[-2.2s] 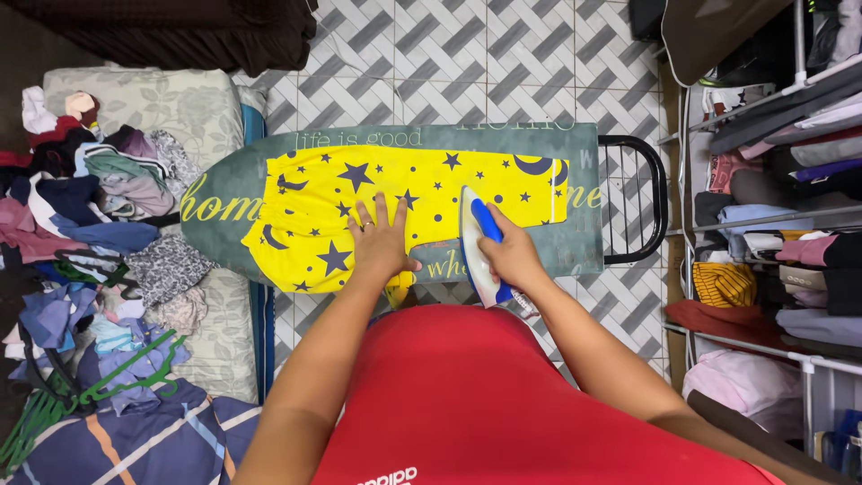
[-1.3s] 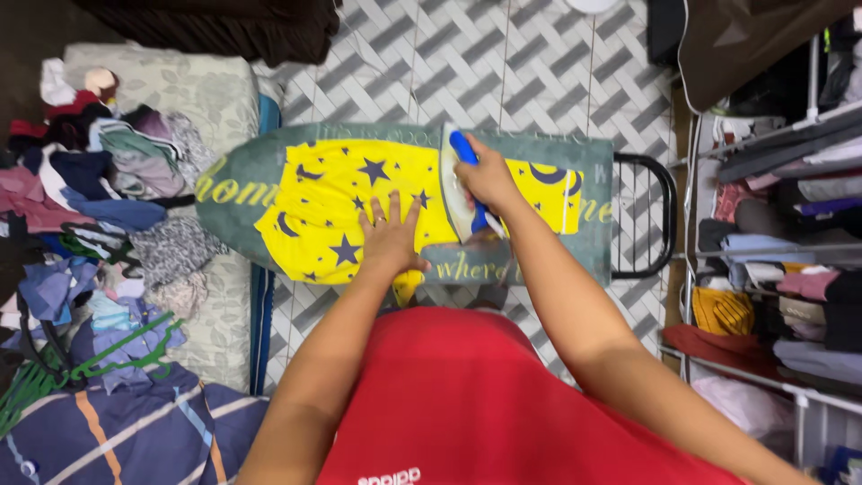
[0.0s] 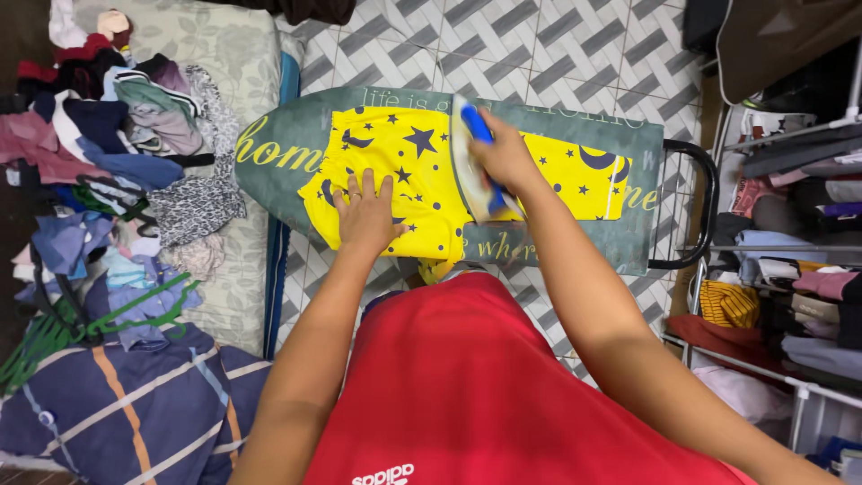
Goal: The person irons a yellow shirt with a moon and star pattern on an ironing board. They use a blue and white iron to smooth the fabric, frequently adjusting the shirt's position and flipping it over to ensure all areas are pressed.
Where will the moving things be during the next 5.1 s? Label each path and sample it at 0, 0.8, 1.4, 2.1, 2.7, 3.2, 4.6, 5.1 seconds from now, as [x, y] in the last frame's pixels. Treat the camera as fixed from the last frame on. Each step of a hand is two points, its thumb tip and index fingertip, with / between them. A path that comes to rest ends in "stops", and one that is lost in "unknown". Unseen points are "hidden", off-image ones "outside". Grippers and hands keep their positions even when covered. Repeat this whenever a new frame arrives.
blue and white iron: [480, 159] [499, 211] [496, 202] [497, 216] [469, 198] [437, 197] [412, 193] [393, 187]
left hand: [405, 231]/[387, 180] [410, 237]/[389, 184] [408, 232]/[387, 178] [352, 188]/[320, 166] [332, 172]/[323, 173] [329, 171]/[322, 173] stops
right hand: [476, 152]/[478, 115] [494, 207]/[484, 170] [492, 202]/[482, 162] [497, 223]/[471, 193] [468, 207]/[444, 176] [429, 206]/[410, 177] [404, 200]/[386, 177] [381, 198]/[372, 176]

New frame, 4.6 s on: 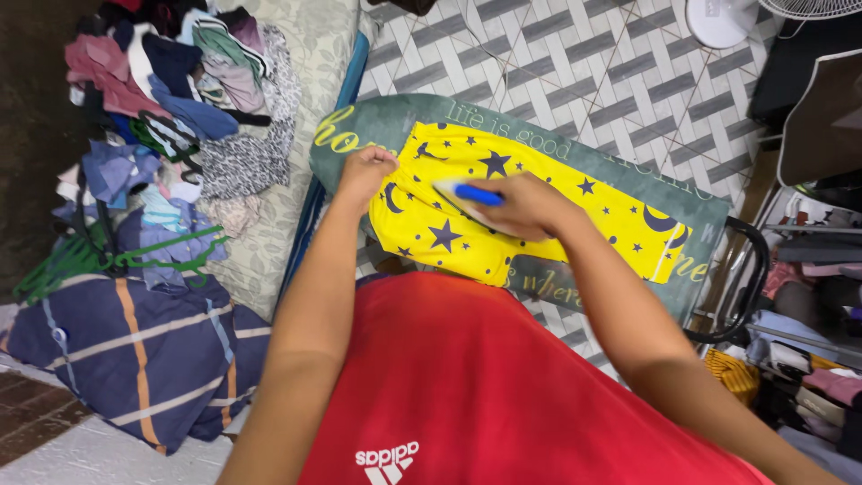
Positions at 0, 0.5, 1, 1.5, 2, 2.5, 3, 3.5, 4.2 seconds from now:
blue and white iron: [488, 207] [472, 197] [475, 193] [506, 216] [526, 227] [515, 221] [473, 195] [506, 207] [471, 199]
yellow moon and star garment: [509, 202] [510, 203] [511, 204] [511, 202] [514, 199] [510, 202] [504, 206] [526, 215] [506, 219]
left hand: [395, 162]/[394, 160] [396, 163]/[394, 161] [395, 163]/[395, 160] [397, 161]/[396, 159] [395, 164]/[396, 162] [394, 163]/[394, 161] [390, 167]/[390, 164] [409, 161]/[407, 165] [424, 139]/[418, 140]
right hand: [479, 212]/[466, 185] [459, 204]/[453, 180] [466, 197]/[457, 165] [501, 223]/[488, 194] [510, 234]/[497, 204] [507, 230]/[495, 201] [465, 197]/[451, 165] [489, 214]/[485, 188] [458, 203]/[465, 183]

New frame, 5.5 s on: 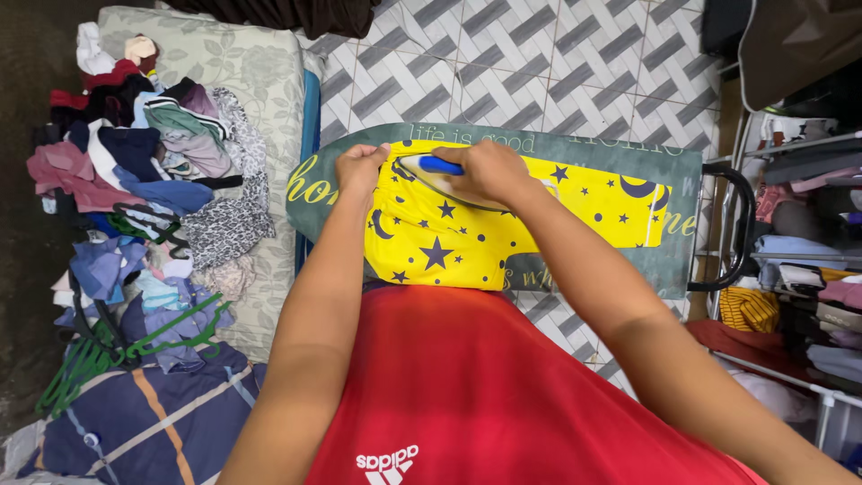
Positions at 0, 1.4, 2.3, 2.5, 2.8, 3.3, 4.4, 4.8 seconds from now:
blue and white iron: [453, 176] [522, 187] [440, 183] [489, 200] [480, 201] [506, 216] [515, 203] [468, 176]
left hand: [388, 145]/[387, 154] [390, 163]/[385, 168] [385, 175]/[382, 180] [386, 177]/[380, 181] [385, 175]/[382, 180] [382, 177]/[380, 182] [394, 155]/[389, 152] [389, 153]/[384, 152]
right hand: [442, 183]/[437, 157] [508, 192]/[501, 162] [427, 184]/[425, 158] [474, 205]/[467, 175] [466, 207]/[461, 181] [490, 224]/[484, 199] [500, 205]/[516, 194] [457, 184]/[473, 167]

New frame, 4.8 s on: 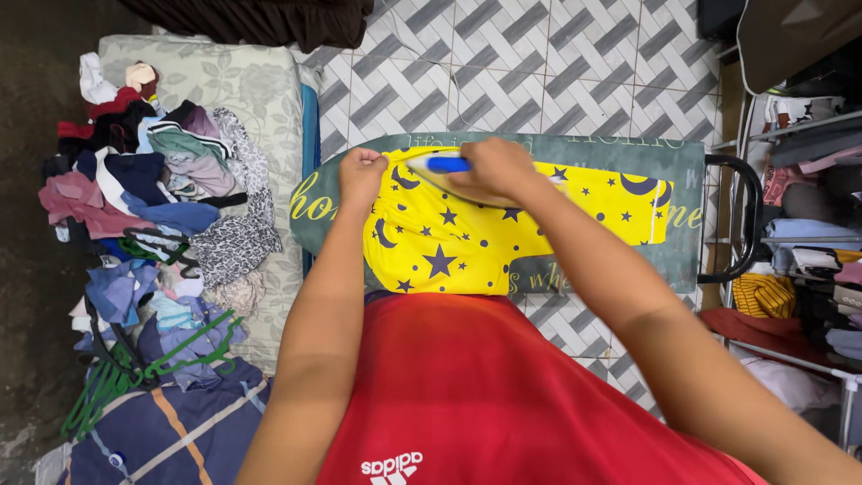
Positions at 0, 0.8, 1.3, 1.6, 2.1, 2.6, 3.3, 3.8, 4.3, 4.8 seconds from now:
blue and white iron: [465, 176] [492, 167] [497, 161] [462, 153] [453, 150] [486, 164] [478, 190] [519, 217] [516, 221] [510, 218]
yellow moon and star garment: [496, 217] [497, 214] [497, 211] [493, 213] [495, 213] [498, 212] [502, 212] [499, 202] stops
left hand: [384, 159]/[380, 159] [390, 162]/[385, 159] [388, 162]/[384, 158] [385, 161]/[382, 159] [386, 162]/[382, 157] [387, 161]/[383, 155] [390, 184]/[380, 178] [387, 185]/[383, 180] [385, 190]/[378, 179] [379, 198]/[373, 181]
right hand: [454, 185]/[469, 167] [480, 170]/[493, 155] [486, 167]/[495, 151] [452, 160]/[460, 145] [443, 157]/[453, 142] [475, 165]/[490, 152] [465, 189]/[484, 182] [505, 225]/[517, 210] [502, 231]/[514, 217] [489, 229]/[502, 215]

